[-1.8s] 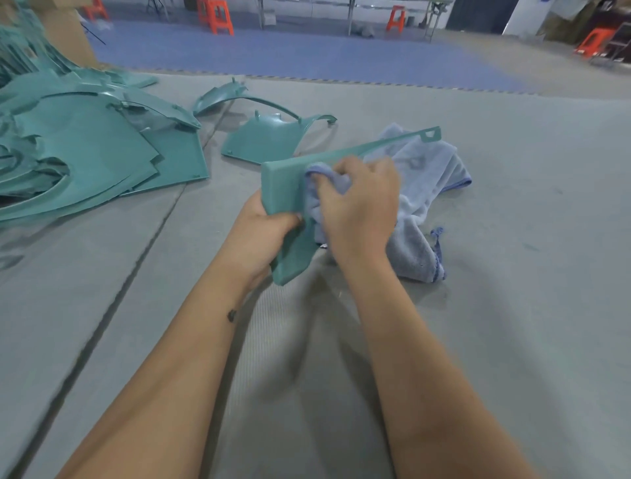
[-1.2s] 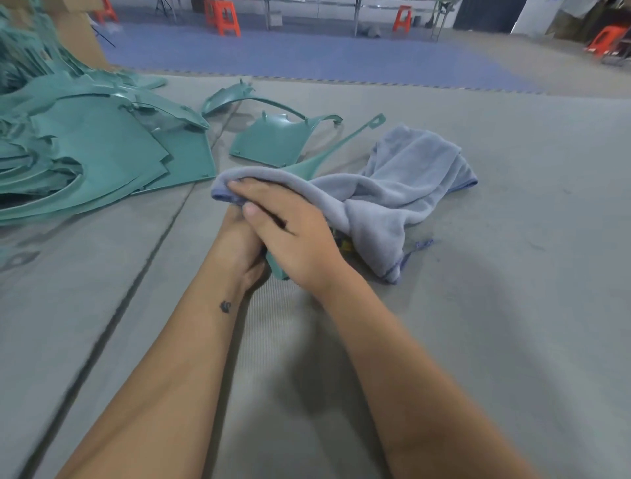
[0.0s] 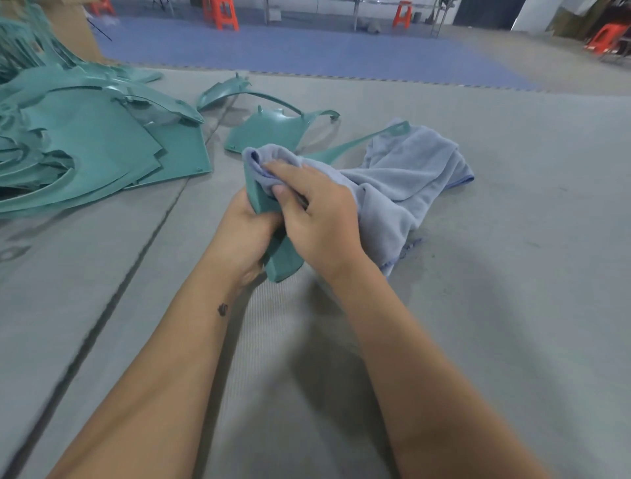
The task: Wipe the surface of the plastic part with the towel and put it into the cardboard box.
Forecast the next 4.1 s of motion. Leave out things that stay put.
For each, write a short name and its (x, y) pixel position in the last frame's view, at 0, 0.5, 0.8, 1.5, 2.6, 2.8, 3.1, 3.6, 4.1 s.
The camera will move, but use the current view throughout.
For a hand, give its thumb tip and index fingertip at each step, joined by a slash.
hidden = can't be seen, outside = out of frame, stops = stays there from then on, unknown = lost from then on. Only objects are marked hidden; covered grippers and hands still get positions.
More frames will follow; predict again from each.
teal plastic part with long thin arm: (268, 205) (278, 207) (269, 207) (288, 203) (263, 217) (262, 218) (251, 217) (249, 192) (262, 178)
light blue towel: (389, 193) (395, 188) (389, 190) (411, 177) (401, 193) (400, 193) (398, 191) (411, 184) (393, 193)
left hand: (297, 210)/(312, 181) (285, 219)/(297, 188) (302, 208)/(313, 183) (291, 218)/(298, 172) (263, 203)/(274, 190) (259, 195)/(269, 186) (245, 192)/(254, 181) (223, 168)/(244, 167) (243, 166)/(275, 161)
right hand: (284, 186)/(271, 162) (305, 173)/(291, 156) (281, 174)/(265, 149) (341, 170)/(327, 159) (309, 189)/(304, 181) (300, 189)/(300, 192) (289, 202)/(280, 199) (350, 158)/(345, 166) (285, 212)/(290, 210)

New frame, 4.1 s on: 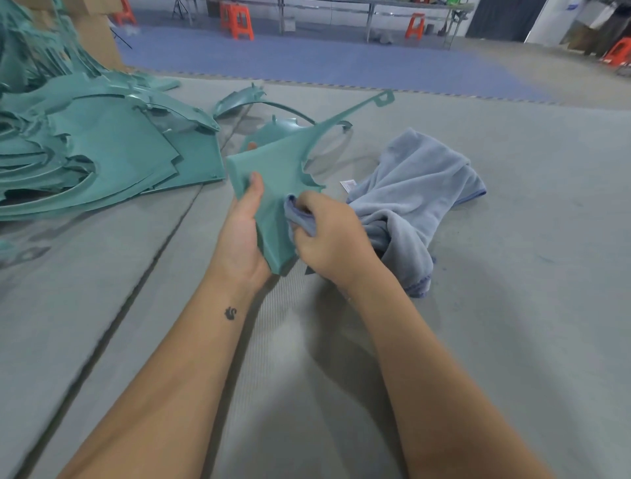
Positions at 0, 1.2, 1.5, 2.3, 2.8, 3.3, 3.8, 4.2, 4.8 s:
teal plastic part with long thin arm: (276, 188) (279, 234) (276, 232) (270, 208) (245, 188) (252, 187) (268, 173) (236, 187) (290, 203)
left hand: (258, 176)/(289, 171) (261, 173)/(306, 177) (242, 179)/(293, 181) (239, 193)/(269, 189) (241, 192)/(246, 176) (253, 197)/(261, 186) (262, 179)/(290, 176) (214, 176)/(237, 169) (278, 190)/(250, 169)
right hand: (298, 221)/(303, 220) (279, 205)/(263, 185) (268, 223)/(254, 217) (278, 272)/(281, 271) (298, 212)/(308, 222) (264, 250)/(284, 254) (290, 225)/(278, 213) (260, 246)/(267, 248) (306, 191)/(307, 180)

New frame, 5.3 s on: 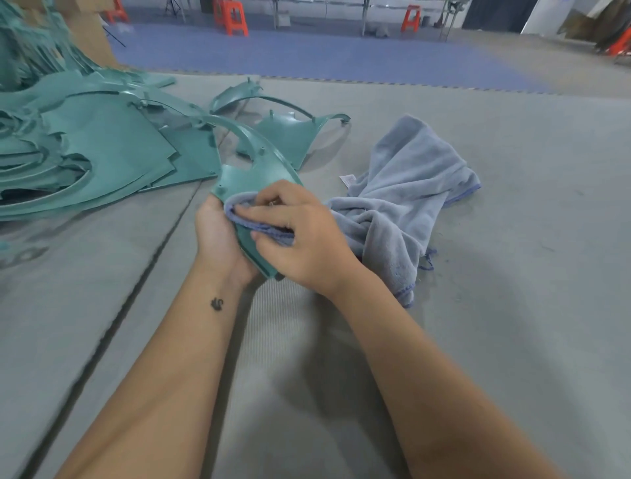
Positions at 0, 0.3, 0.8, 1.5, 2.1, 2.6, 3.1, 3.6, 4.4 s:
teal plastic part with long thin arm: (254, 188) (265, 211) (272, 223) (302, 272) (303, 273) (293, 265) (289, 246) (299, 219) (269, 206)
light blue towel: (394, 202) (400, 202) (404, 198) (420, 193) (414, 185) (414, 189) (417, 210) (400, 226) (428, 220)
left hand: (244, 189)/(269, 200) (249, 180)/(286, 175) (288, 198)/(294, 184) (300, 265)/(319, 253) (298, 267)/(317, 255) (290, 257)/(310, 245) (282, 210)/(294, 222) (279, 202)/(278, 218) (241, 183)/(258, 185)
right hand: (261, 228)/(248, 203) (294, 201)/(284, 175) (294, 200)/(285, 178) (334, 194)/(347, 206) (341, 193)/(334, 194) (338, 179)/(352, 191) (335, 242)/(333, 221) (243, 268)/(236, 255) (329, 224)/(322, 180)

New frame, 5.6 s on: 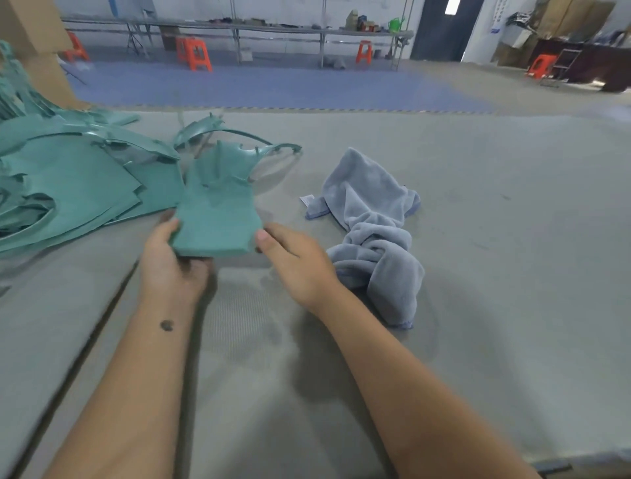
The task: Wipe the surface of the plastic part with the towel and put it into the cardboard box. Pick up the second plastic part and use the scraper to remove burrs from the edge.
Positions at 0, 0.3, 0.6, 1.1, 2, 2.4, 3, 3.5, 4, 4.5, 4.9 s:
teal plastic part with long thin arm: (217, 212) (336, 221) outside outside outside hidden hidden hidden hidden hidden hidden
light blue towel: (373, 232) (373, 232) (373, 232) (373, 232) (373, 232) (375, 247) (360, 226) (412, 200) (397, 199) stops
scraper with yellow handle: (373, 270) (373, 270) (373, 270) (373, 270) (373, 270) (373, 270) (373, 270) (373, 270) (362, 269) (266, 224) (253, 226)
left hand: (186, 220)/(187, 206) (308, 224)/(279, 201) outside/(592, 242) outside (563, 310)/(593, 327) (262, 254)/(279, 256) (348, 230)/(357, 200) (273, 245)/(274, 222) (227, 248)/(236, 239) (227, 245)/(233, 238) (162, 227)/(184, 215)
right hand: (254, 232)/(253, 244) (362, 232)/(361, 228) outside outside (575, 286)/(561, 303) (290, 237)/(298, 231) (388, 182)/(378, 190) (361, 182)/(363, 167) (361, 268)/(370, 259) (288, 210)/(287, 211) (267, 244)/(268, 234)

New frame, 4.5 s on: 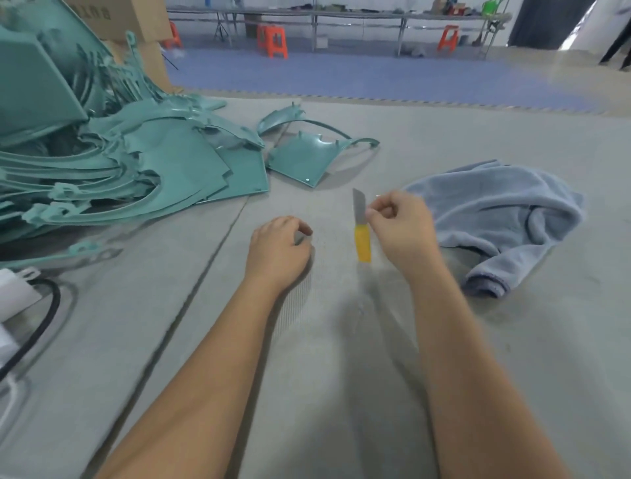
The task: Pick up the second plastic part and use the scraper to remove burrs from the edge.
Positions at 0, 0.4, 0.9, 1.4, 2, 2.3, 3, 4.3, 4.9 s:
scraper with yellow handle: (361, 227) (342, 226) (339, 227) (347, 238) (362, 239) (400, 214) (425, 201) (417, 206) (440, 207)
teal plastic part with long thin arm: (185, 161) (185, 161) (185, 161) (174, 166) (239, 99) (314, 155) (374, 160) (336, 185) (408, 188)
left hand: (302, 237)/(308, 231) (247, 213)/(267, 203) (149, 219)/(149, 188) (165, 209)/(130, 203) (206, 135)/(220, 160) (288, 176)/(292, 181) (322, 199)/(351, 215) (353, 231)/(372, 236) (357, 247)/(348, 270)
right hand: (369, 210)/(369, 212) (343, 242)/(343, 231) (338, 248)/(336, 241) (348, 239)/(360, 236) (367, 242)/(371, 240) (400, 221)/(397, 220) (391, 205)/(397, 214) (393, 193)/(382, 206) (405, 206)/(417, 213)

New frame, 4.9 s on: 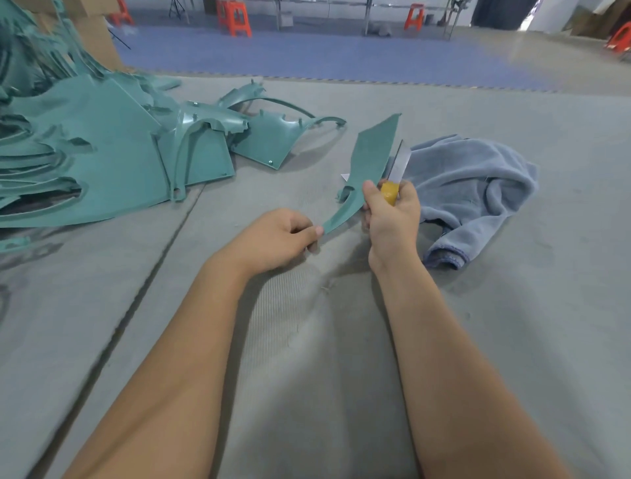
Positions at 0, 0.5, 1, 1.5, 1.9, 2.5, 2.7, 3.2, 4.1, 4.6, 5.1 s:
scraper with yellow handle: (394, 178) (349, 188) (301, 218) (306, 211) (321, 211) (298, 221) (296, 222) (306, 207) (348, 190) (313, 209) (312, 203)
teal plastic part with long thin arm: (369, 163) (279, 94) (314, 147) (317, 158) (316, 158) (311, 156) (308, 154) (308, 157) (327, 156) (314, 157) (338, 155)
left hand: (320, 227)/(312, 251) (285, 189)/(287, 219) (264, 178)/(297, 222) (264, 180)/(299, 224) (268, 183)/(297, 229) (254, 176)/(292, 221) (252, 178)/(290, 222) (253, 178)/(297, 228) (306, 206)/(296, 230) (298, 201)/(303, 201) (309, 205)/(321, 204)
right hand: (367, 183)/(379, 189) (348, 185)/(336, 197) (303, 209)/(299, 226) (313, 205)/(309, 224) (322, 201)/(320, 219) (305, 216)/(307, 233) (302, 216)/(305, 232) (314, 203)/(313, 221) (350, 184)/(343, 198) (317, 199)/(314, 218) (320, 197)/(319, 217)

